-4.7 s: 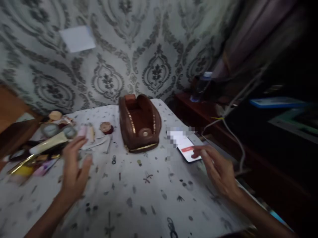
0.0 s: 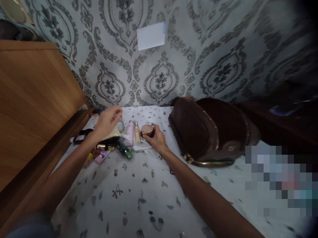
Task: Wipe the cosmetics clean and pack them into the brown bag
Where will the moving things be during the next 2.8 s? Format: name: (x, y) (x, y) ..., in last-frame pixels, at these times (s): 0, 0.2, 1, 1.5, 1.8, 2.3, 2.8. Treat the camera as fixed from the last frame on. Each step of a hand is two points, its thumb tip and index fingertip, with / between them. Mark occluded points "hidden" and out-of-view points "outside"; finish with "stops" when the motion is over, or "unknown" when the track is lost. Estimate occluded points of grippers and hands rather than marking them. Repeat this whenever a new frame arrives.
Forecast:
red jar with rose-gold lid: (147, 131) (150, 135) (164, 159) (162, 160) stops
white wipe: (144, 148) (152, 148) (158, 152) (156, 150) (153, 155) (156, 155) (150, 150)
left hand: (121, 114)/(122, 114) (153, 154)/(153, 147) (168, 164)/(165, 160) (166, 166)/(163, 156) (165, 168)/(163, 160) (164, 170)/(164, 159) (165, 168)/(156, 157)

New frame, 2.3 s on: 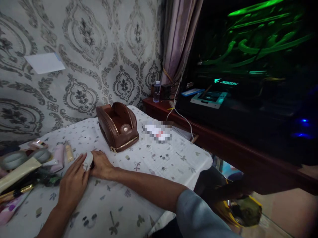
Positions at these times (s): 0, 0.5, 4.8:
red jar with rose-gold lid: (92, 163) (90, 161) (91, 157)
white wipe: (87, 161) (82, 160) (73, 160)
left hand: (88, 168)/(90, 159) (89, 166)/(86, 162) (87, 164)/(75, 179)

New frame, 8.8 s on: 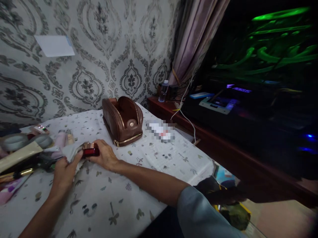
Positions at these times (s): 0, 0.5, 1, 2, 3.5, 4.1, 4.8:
red jar with rose-gold lid: (90, 150) (89, 152) (90, 150) hidden (81, 152) (84, 158) (95, 155)
white wipe: (72, 153) (79, 155) (77, 159) (99, 149) (73, 155) (73, 162) (88, 147)
left hand: (83, 151)/(82, 153) (95, 154)/(92, 150) (88, 152)/(83, 156) (94, 160)/(99, 146) (72, 147)/(78, 148) (71, 149)/(75, 158) (78, 153)/(93, 154)
right hand: (87, 158)/(90, 146) (88, 159)/(86, 146) (86, 160)/(89, 146) (92, 152)/(92, 145) (82, 155)/(90, 155) (79, 169)/(83, 149) (82, 162)/(87, 155)

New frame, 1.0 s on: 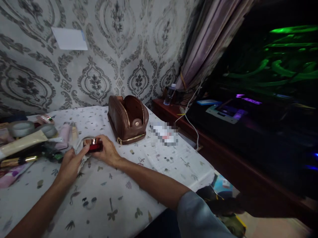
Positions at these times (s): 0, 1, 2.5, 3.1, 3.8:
red jar with rose-gold lid: (94, 145) hidden (85, 146) (87, 152) (99, 150)
white wipe: (81, 152) (103, 144) (77, 147) (77, 155) (93, 141)
left hand: (92, 146)/(87, 150) (97, 155)/(104, 142) (77, 139)/(82, 141) (76, 141)/(79, 150) (84, 146)/(97, 148)
right hand: (89, 154)/(93, 141) (96, 147)/(96, 140) (86, 148)/(93, 149) (82, 162)/(86, 142) (85, 155)/(91, 149)

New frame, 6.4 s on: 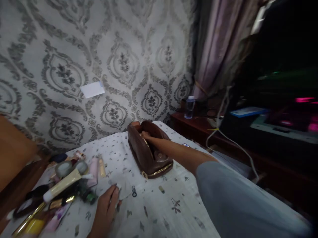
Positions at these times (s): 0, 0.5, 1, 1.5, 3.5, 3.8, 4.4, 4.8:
white wipe: (118, 192) (114, 188) (103, 192) (91, 195) hidden hidden (100, 176) (105, 170)
jar with shiny gold lid: (64, 169) (64, 169) (64, 169) (64, 169) (103, 159) (106, 160) (112, 172) (112, 171)
left hand: (118, 189)/(120, 193) (116, 189)/(115, 201) (116, 193)/(116, 201) (83, 174)/(87, 183) unknown

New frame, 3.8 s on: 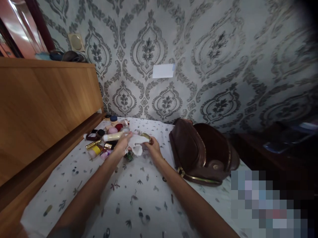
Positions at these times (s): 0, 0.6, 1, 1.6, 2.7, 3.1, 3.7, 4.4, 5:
white wipe: hidden (144, 147) (146, 145) (142, 165) (136, 200) (140, 193) (156, 193) (150, 194) (145, 195)
jar with shiny gold lid: (146, 138) (147, 150) (146, 149) (146, 167) (141, 184) (148, 190) (145, 188) (142, 185) (148, 184)
right hand: (143, 141)/(144, 137) (142, 152)/(143, 145) (143, 153)/(144, 148) (143, 178)/(144, 166) (144, 202)/(144, 178) (146, 200)/(144, 177) (145, 203)/(158, 165) (143, 203)/(145, 176) (149, 201)/(148, 184)

